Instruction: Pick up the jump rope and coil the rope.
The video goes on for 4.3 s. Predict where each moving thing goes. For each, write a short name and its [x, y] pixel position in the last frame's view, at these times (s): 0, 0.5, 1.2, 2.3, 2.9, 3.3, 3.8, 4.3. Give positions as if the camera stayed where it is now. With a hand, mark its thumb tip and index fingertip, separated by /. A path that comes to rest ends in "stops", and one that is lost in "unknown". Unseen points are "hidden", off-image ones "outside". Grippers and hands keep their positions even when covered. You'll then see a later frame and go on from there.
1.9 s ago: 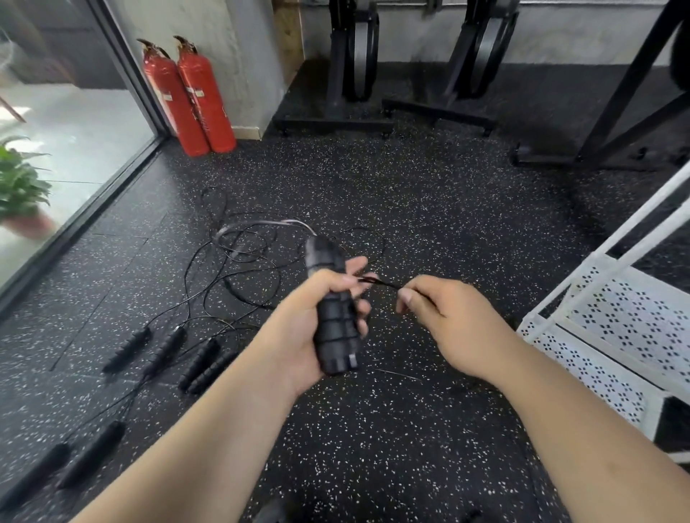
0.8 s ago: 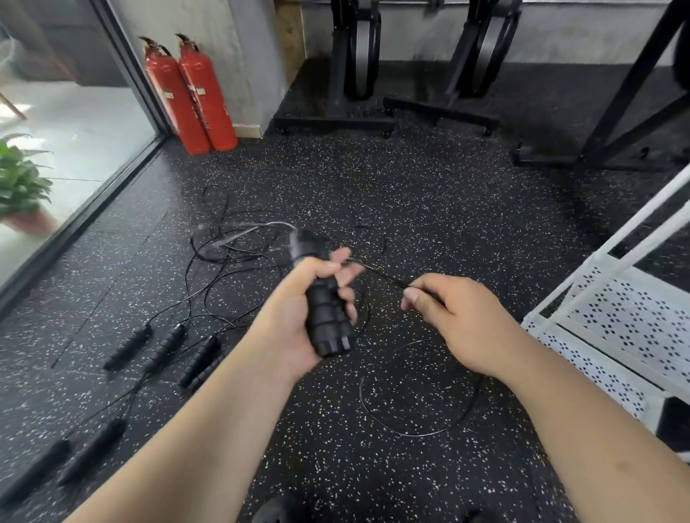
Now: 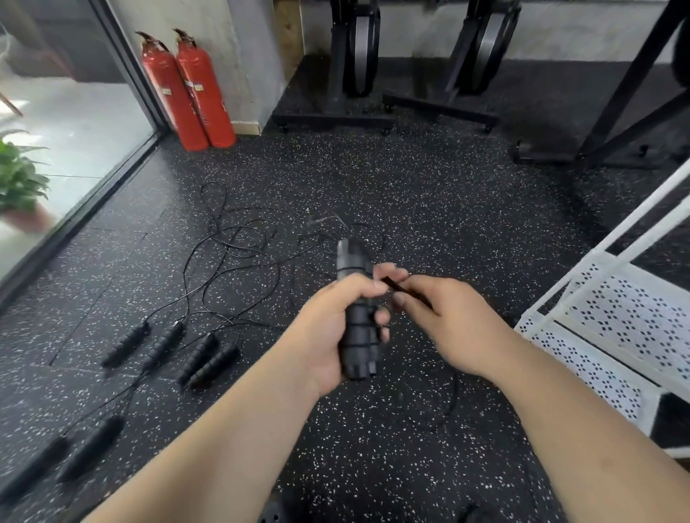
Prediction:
black jump rope with foam handles: [358, 311] [370, 323] [314, 299] [351, 313] [318, 288] [321, 293] [338, 299] [380, 296]
left hand: [390, 295]/[399, 273] [403, 308]/[414, 284] [344, 289]/[339, 279] [392, 307]/[380, 292] [336, 255]/[328, 259] [336, 260]/[323, 268] [340, 249]/[352, 283] [397, 307]/[335, 217]
right hand: [398, 296]/[400, 311] [400, 298]/[395, 306] [444, 265]/[441, 277] [415, 264]/[399, 275] [369, 300]/[356, 292] [341, 327]/[346, 296] [347, 318]/[354, 283] [404, 294]/[399, 286]

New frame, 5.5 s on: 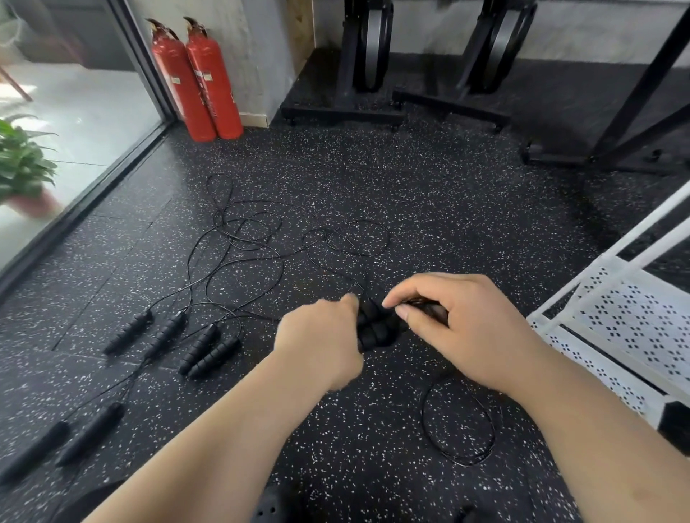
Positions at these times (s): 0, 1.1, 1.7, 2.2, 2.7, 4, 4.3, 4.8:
black jump rope with foam handles: [373, 326] [332, 286] [400, 359] [386, 307] [351, 301] [376, 283] [375, 287] [360, 282]
left hand: [343, 341]/[346, 313] [331, 303]/[311, 278] [388, 359]/[392, 335] [389, 327]/[372, 287] [343, 316]/[327, 294] [408, 317]/[361, 266] [399, 336]/[376, 282] [371, 314]/[355, 284]
right hand: [405, 313]/[388, 309] [371, 319]/[368, 333] [404, 331]/[410, 319] [414, 313]/[403, 330] [375, 334]/[370, 333] [404, 305]/[376, 299] [388, 284]/[378, 318] [389, 307]/[380, 311]

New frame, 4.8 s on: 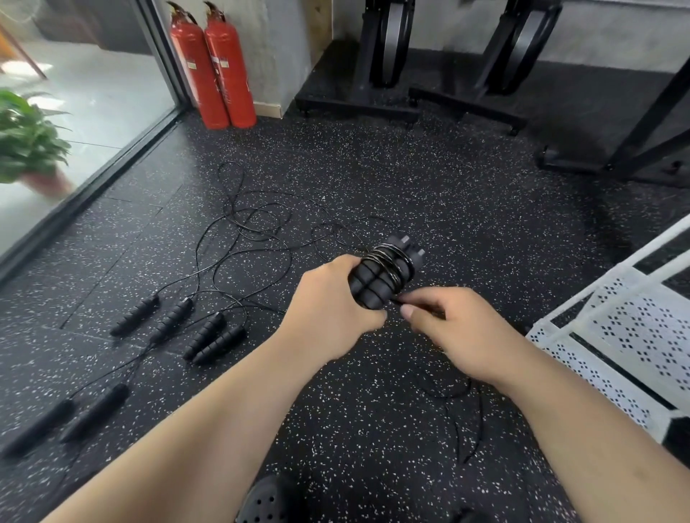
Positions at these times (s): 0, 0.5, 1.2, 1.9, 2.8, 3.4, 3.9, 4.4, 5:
black jump rope with foam handles: [375, 278] [380, 311] [460, 322] [373, 297] [478, 346] [378, 266] [404, 317] [451, 344] [445, 269]
left hand: [385, 311]/[370, 280] [369, 340]/[362, 310] [432, 361]/[433, 311] [364, 326]/[348, 285] [463, 392]/[441, 312] [381, 278]/[363, 255] [405, 344]/[407, 293] [409, 353]/[423, 302] [410, 296]/[400, 261]
right hand: [404, 306]/[394, 308] [407, 312]/[403, 299] [438, 287]/[454, 304] [407, 328]/[393, 318] [453, 305]/[448, 310] [402, 314]/[399, 330] [431, 311]/[427, 305] [453, 306]/[434, 304] [418, 298]/[410, 322]

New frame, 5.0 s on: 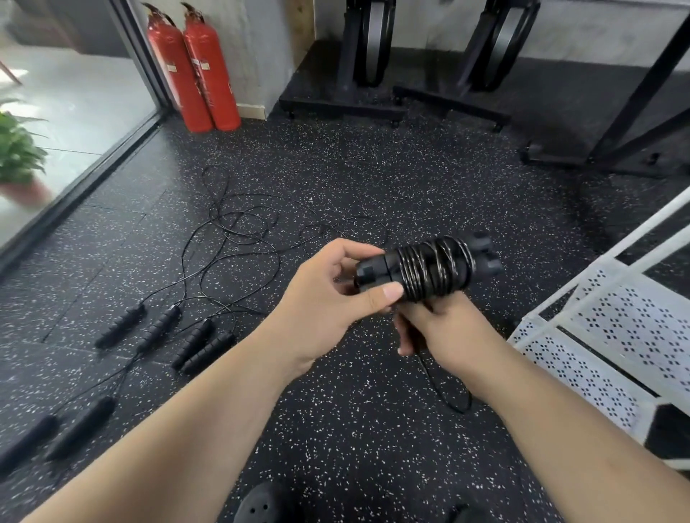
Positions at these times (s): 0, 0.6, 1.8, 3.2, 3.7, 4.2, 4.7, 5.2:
black jump rope with foam handles: [427, 269] [378, 313] [375, 308] [383, 299] [379, 275] [382, 280] [403, 293] [426, 317]
left hand: [392, 297]/[381, 262] [379, 315]/[368, 270] [361, 253]/[383, 252] [372, 236]/[402, 256] [414, 286]/[392, 251] [378, 253]/[375, 257] [410, 285]/[400, 268] [440, 323]/[431, 296]
right hand: [401, 298]/[394, 323] [389, 315]/[383, 311] [405, 268]/[402, 263] [397, 275]/[405, 252] [432, 261]/[429, 250] [437, 250]/[432, 238] [435, 241]/[431, 230] [415, 286]/[414, 272]

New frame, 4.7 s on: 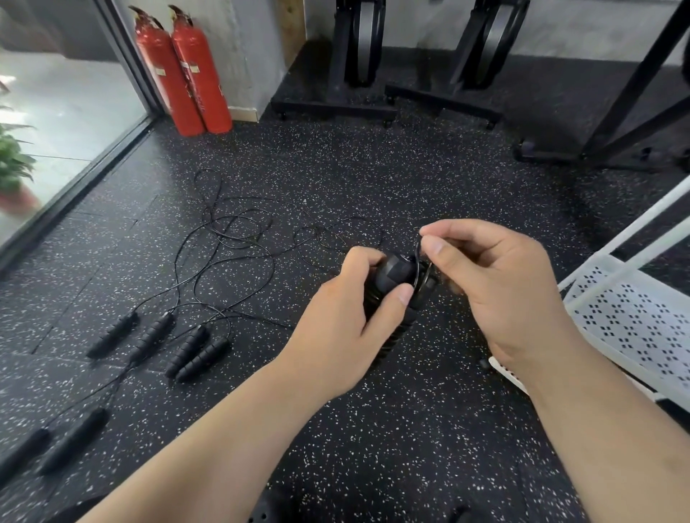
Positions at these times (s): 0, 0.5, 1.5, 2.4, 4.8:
black jump rope with foam handles: [396, 298] [419, 322] [370, 307] [441, 324] outside
left hand: [403, 290]/[392, 273] [434, 328]/[424, 301] [349, 239]/[364, 263] [440, 259]/[451, 277] outside
right hand: [427, 244]/[423, 233] [409, 290]/[407, 276] [398, 277]/[366, 286] [476, 283]/[442, 311] unknown

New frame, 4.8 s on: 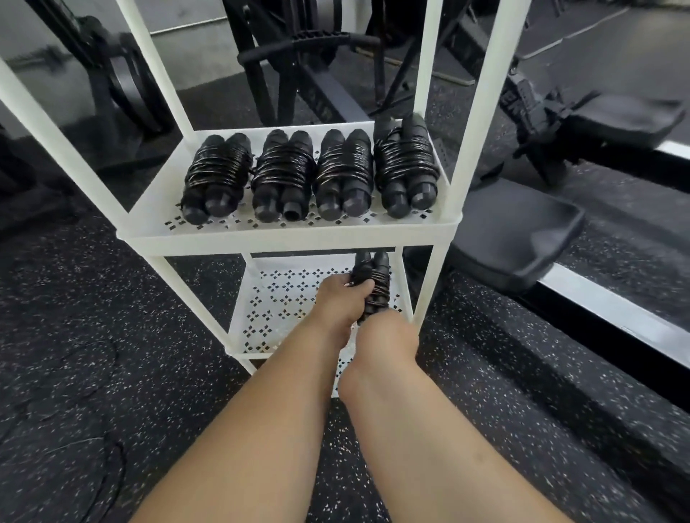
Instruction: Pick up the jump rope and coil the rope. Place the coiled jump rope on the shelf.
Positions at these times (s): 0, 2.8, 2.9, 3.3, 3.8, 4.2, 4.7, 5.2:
black jump rope with foam handles: [372, 286] [389, 294] [389, 294] [389, 294] hidden hidden hidden hidden

